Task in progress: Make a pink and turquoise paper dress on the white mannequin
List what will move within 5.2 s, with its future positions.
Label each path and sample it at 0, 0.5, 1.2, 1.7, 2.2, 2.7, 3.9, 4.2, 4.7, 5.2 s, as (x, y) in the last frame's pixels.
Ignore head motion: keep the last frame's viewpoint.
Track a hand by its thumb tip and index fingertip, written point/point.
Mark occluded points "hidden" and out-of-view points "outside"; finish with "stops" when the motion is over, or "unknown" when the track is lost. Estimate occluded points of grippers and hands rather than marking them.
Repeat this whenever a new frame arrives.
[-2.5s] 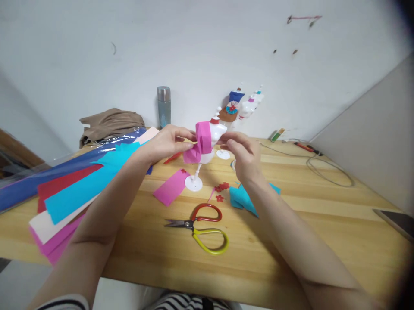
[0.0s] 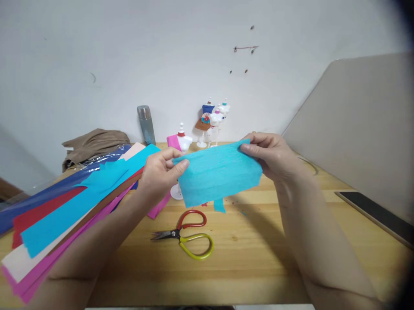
large turquoise crepe paper sheet: (219, 173) (209, 167) (202, 169) (222, 178) (211, 171) (207, 165) (207, 202) (202, 205) (190, 197) (148, 242)
left hand: (191, 164)/(185, 164) (185, 155)/(178, 153) (168, 143)/(166, 134) (187, 163)/(191, 143) (186, 173)/(190, 148) (183, 163)/(182, 140) (198, 181)/(197, 187) (200, 183)/(191, 187) (183, 181)/(181, 184) (132, 229)/(133, 249)
right hand: (239, 146)/(243, 152) (237, 146)/(239, 150) (241, 166)/(232, 158) unknown

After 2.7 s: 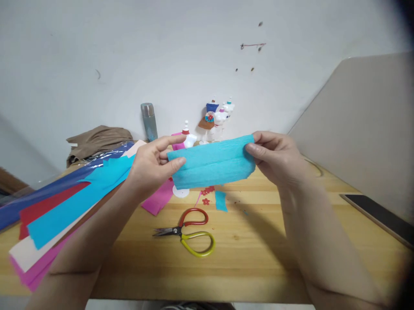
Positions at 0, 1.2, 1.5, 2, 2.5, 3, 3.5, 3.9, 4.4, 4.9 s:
large turquoise crepe paper sheet: (212, 163) (210, 200) (205, 203) (192, 195) (146, 239) (137, 246) (143, 234) (158, 207) (168, 182) (180, 171)
scissors with red and yellow handles: (183, 231) (183, 231) (183, 231) (183, 231) (183, 231) (183, 231) (183, 231) (183, 231) (182, 233) (220, 259)
white mannequin with red collar and pink paper: (186, 142) (186, 142) (186, 142) (186, 142) (186, 142) (183, 151) (190, 144) (189, 142) (181, 141) (181, 141)
left hand: (187, 160)/(186, 138) (202, 179)/(201, 185) (204, 181)/(195, 184) (187, 178)/(185, 181) (136, 224)/(137, 244) (131, 230)/(127, 253) (141, 222)/(134, 240) (164, 189)/(161, 194) (168, 166)/(171, 169) (175, 154)/(178, 156)
right hand: (243, 146)/(247, 147) (212, 169)/(218, 189) (202, 184)/(213, 190) unknown

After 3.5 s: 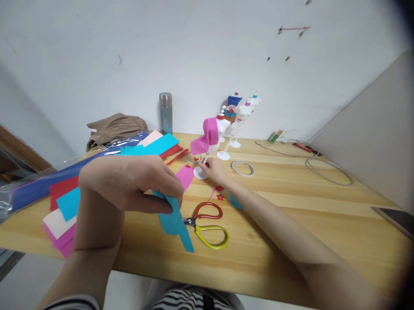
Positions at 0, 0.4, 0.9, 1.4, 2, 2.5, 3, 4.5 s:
large turquoise crepe paper sheet: (173, 219) (183, 195) (191, 172) (204, 162) (207, 171) (207, 173) (209, 174) (211, 172)
scissors with red and yellow handles: (197, 223) (197, 223) (197, 224) (245, 252) (242, 157) (236, 159) (235, 159) (245, 152)
white mannequin with red collar and pink paper: (213, 136) (212, 134) (218, 122) stops
left hand: (170, 207)/(165, 224) (189, 178)/(185, 183) (193, 156)/(194, 159) (201, 144)/(203, 146) (210, 151)/(213, 155) (211, 154)/(221, 155) (214, 156)/(222, 156) (213, 150)/(213, 153)
right hand: (199, 163)/(202, 169) (198, 163)/(202, 170) (205, 228)/(194, 217) (248, 250)/(222, 240) (231, 179)/(224, 152) (224, 178)/(223, 156) (222, 176)/(221, 155) (228, 162)/(231, 149)

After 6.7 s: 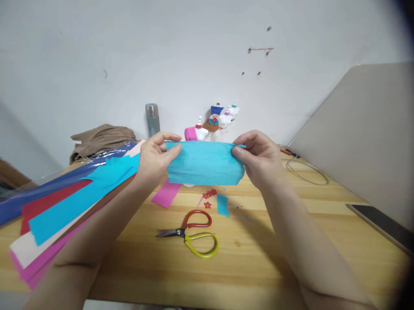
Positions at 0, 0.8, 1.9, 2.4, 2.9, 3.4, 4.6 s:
left hand: (184, 148)/(179, 141) (184, 148)/(186, 145) (182, 146)/(176, 150) (184, 149)/(174, 150) (183, 149)/(180, 138) (184, 150)/(183, 145) (169, 150)/(177, 156)
right hand: (229, 147)/(235, 145) (227, 148)/(231, 146) (229, 143)/(235, 148) (226, 146)/(235, 151) (226, 146)/(231, 143) (228, 146)/(232, 136) (235, 147)/(238, 156)

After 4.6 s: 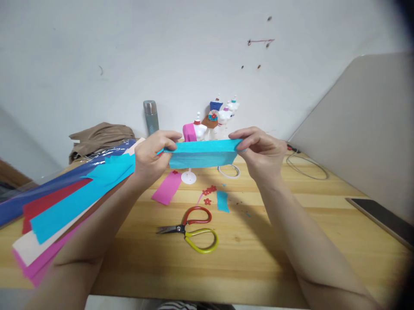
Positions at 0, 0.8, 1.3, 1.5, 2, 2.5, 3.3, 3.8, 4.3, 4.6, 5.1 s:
large turquoise crepe paper sheet: (202, 154) (203, 161) (200, 166) (201, 162) (201, 165) (200, 164) (199, 166) (199, 167) (213, 168) (215, 168) (222, 150)
left hand: (167, 148)/(175, 154) (175, 148)/(173, 147) (175, 142)/(174, 150) (184, 153)/(175, 148) (180, 151)/(181, 142) (181, 151)/(181, 145) (182, 158)/(178, 163) (182, 162)/(177, 167) (196, 177)/(189, 176) (196, 172)/(197, 174) (202, 152)/(202, 156)
right hand: (234, 144)/(237, 152) (230, 146)/(236, 147) (238, 147)/(235, 149) (228, 146)/(233, 146) (225, 151)/(229, 140) (224, 151)/(227, 145) (226, 149)/(219, 152) (224, 147)/(226, 151) (232, 137)/(237, 143) (233, 133)/(239, 139) (219, 103)/(228, 111)

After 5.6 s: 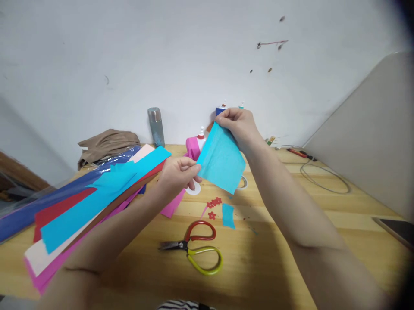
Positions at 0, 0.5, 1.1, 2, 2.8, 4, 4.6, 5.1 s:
large turquoise crepe paper sheet: (221, 159) (219, 157) (219, 162) (215, 166) (214, 183) (200, 201) (208, 193) (210, 183)
left hand: (200, 166)/(199, 173) (195, 165)/(192, 176) (194, 168)/(192, 178) (186, 166)/(182, 171) (206, 175)/(185, 183) (197, 188)/(181, 196) (194, 183)/(178, 189) (188, 171)/(180, 179)
right hand: (210, 117)/(219, 122) (210, 120)/(220, 125) (216, 120)/(225, 125) (235, 142)/(239, 140) (225, 156)/(232, 150) (201, 189)/(203, 191) (217, 175)/(223, 181) (220, 167)/(229, 173)

